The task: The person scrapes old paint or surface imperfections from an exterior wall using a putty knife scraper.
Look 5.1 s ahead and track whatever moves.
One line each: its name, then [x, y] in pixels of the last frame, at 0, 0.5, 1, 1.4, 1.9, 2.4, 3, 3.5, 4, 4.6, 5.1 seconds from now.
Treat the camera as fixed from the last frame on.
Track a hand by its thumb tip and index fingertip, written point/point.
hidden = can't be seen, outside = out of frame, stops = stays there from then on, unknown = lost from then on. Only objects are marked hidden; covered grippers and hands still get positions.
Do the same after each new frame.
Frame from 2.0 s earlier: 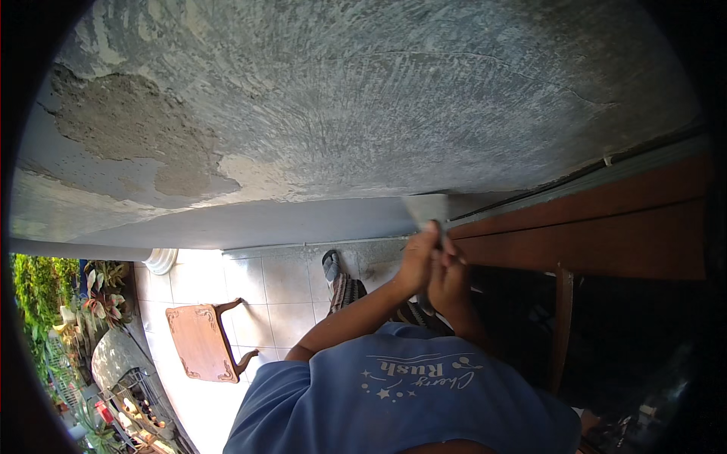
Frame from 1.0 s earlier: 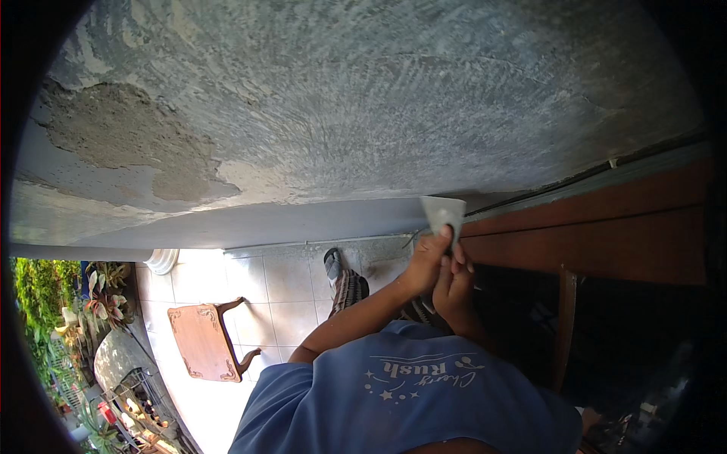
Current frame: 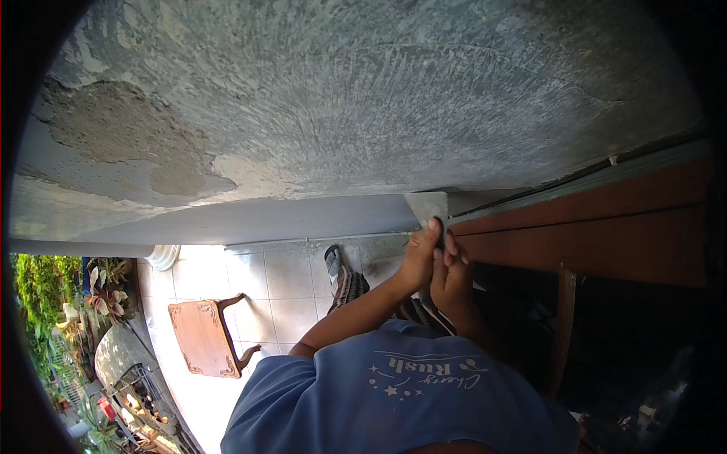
metal putty knife scraper: [433, 213] [434, 212] [437, 202] [435, 204] [407, 200] [434, 205] [434, 208] [436, 207] [432, 208] [437, 209] [431, 210]
left hand: [435, 220]/[453, 254] [434, 218]/[453, 247] [434, 208]/[460, 237] [433, 210]/[457, 241] [404, 206]/[435, 231] [428, 209]/[450, 239] [430, 210]/[452, 243] [429, 210]/[451, 243] [430, 213]/[450, 247] [436, 214]/[454, 247] [429, 216]/[448, 253]
right hand: [435, 254]/[440, 239] [439, 261]/[434, 251] [436, 245]/[441, 224] [439, 249]/[446, 228] [419, 245]/[424, 232] [430, 249]/[434, 228] [432, 250]/[439, 233] [434, 252]/[440, 235] [431, 255]/[441, 234] [434, 255]/[443, 232] [424, 255]/[434, 234]

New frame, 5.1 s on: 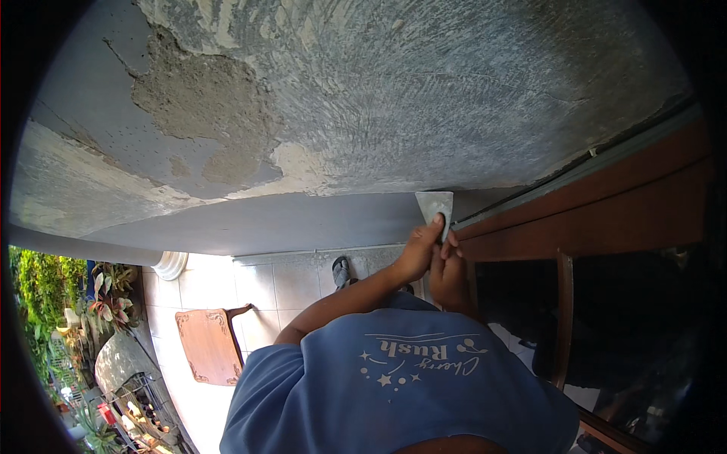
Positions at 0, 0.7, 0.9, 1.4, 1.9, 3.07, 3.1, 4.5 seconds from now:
metal putty knife scraper: [437, 211] [426, 208] [421, 208] [441, 210] [411, 206] [445, 212] [442, 210] [395, 205]
left hand: [437, 216]/[455, 249] [422, 210]/[445, 238] [419, 210]/[443, 238] [436, 212]/[455, 243] [413, 210]/[439, 238] [423, 211]/[445, 239] [426, 212]/[446, 239] [393, 208]/[424, 232]
right hand: [434, 252]/[441, 232] [432, 245]/[435, 233] [428, 247]/[431, 230] [437, 251]/[441, 238] [424, 245]/[428, 224] [431, 248]/[434, 230] [430, 245]/[434, 227] [410, 246]/[413, 223]

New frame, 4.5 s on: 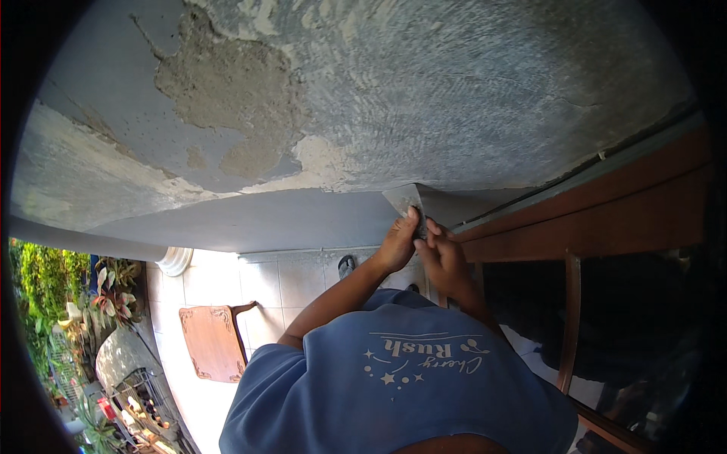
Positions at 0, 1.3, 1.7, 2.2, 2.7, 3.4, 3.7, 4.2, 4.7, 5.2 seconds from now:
metal putty knife scraper: [409, 204] [426, 207] [427, 204] [422, 205] [420, 203] [420, 196] [410, 202] [432, 205] [429, 202] [399, 197]
left hand: [407, 207]/[436, 232] [421, 209]/[441, 248] [421, 207]/[442, 244] [417, 207]/[438, 244] [416, 206]/[437, 241] [412, 203]/[441, 234] [408, 206]/[439, 237] [425, 209]/[450, 244] [421, 207]/[449, 240] [400, 202]/[432, 231]
right hand: [422, 245]/[425, 222] [431, 249]/[435, 245] [432, 246]/[436, 242] [427, 246]/[433, 244] [425, 245]/[431, 239] [438, 242]/[433, 224] [435, 242]/[433, 224] [443, 252]/[442, 234] [444, 246]/[443, 229] [427, 235]/[426, 219]

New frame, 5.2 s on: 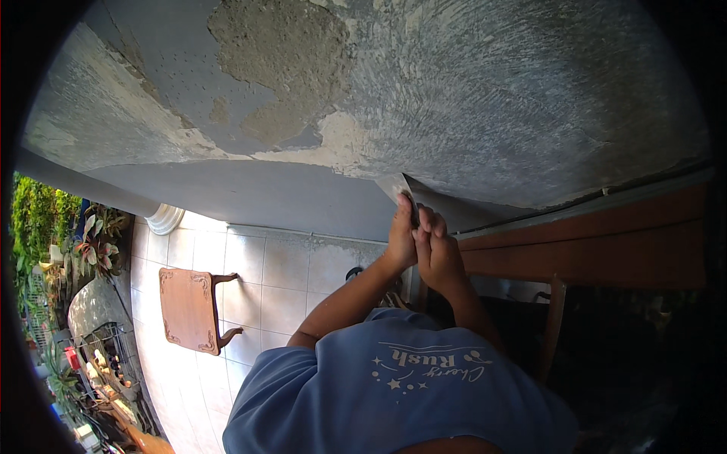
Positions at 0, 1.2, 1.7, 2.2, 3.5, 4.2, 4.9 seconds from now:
metal putty knife scraper: [401, 193] [402, 191] [400, 195] [424, 203] [432, 208] stops
left hand: [401, 198]/[428, 232] [401, 196]/[428, 230] [396, 200]/[425, 233] [419, 203]/[441, 241] [425, 214]/[448, 244] stops
right hand: [422, 235]/[423, 220] [425, 236]/[424, 218] [422, 238]/[422, 223] [437, 253]/[434, 240] [437, 249]/[440, 249] [433, 249]/[435, 241] [432, 246]/[436, 244]

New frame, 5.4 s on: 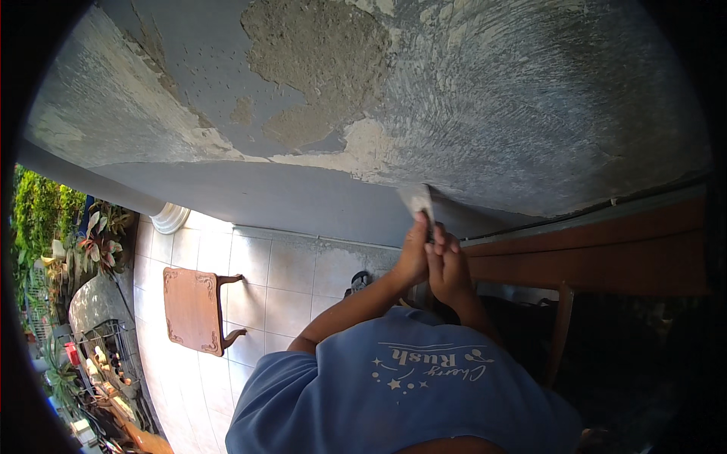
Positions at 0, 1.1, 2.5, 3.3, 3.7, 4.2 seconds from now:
metal putty knife scraper: [421, 208] [435, 214] [427, 205] [418, 204] [420, 207] [403, 203]
left hand: [413, 213]/[438, 242] [424, 219]/[446, 251] [417, 211]/[443, 241] [406, 209]/[433, 240] [408, 210]/[433, 244] [398, 210]/[423, 242]
right hand: [429, 249]/[431, 241] [438, 256]/[440, 252] [433, 247]/[438, 245] [422, 245]/[426, 237] [428, 254]/[423, 251] [419, 248]/[418, 231]

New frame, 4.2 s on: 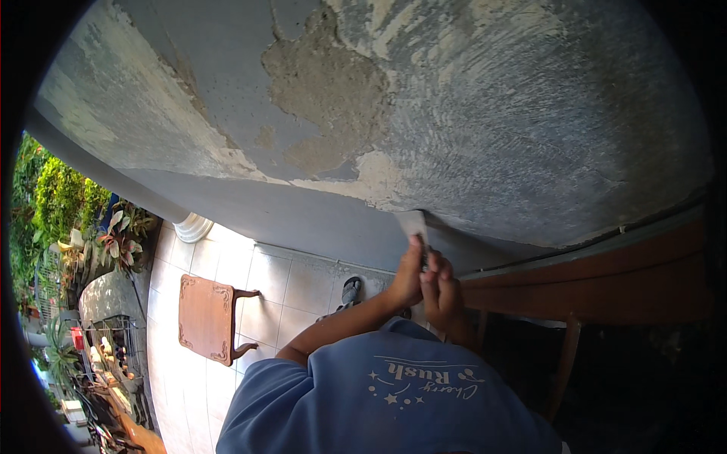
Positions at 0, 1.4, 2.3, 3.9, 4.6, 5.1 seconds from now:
metal putty knife scraper: [417, 232] [443, 241] [448, 240] [412, 229] [434, 239] [452, 243]
left hand: [412, 238]/[434, 270] [433, 244]/[448, 279] [442, 243]/[454, 277] [404, 233]/[432, 262] [427, 242]/[453, 276] [442, 245]/[462, 289]
right hand: [430, 275]/[430, 259] [436, 288]/[442, 273] [440, 282]/[445, 269] [422, 275]/[420, 264] [447, 283]/[449, 269] [457, 290]/[457, 280]

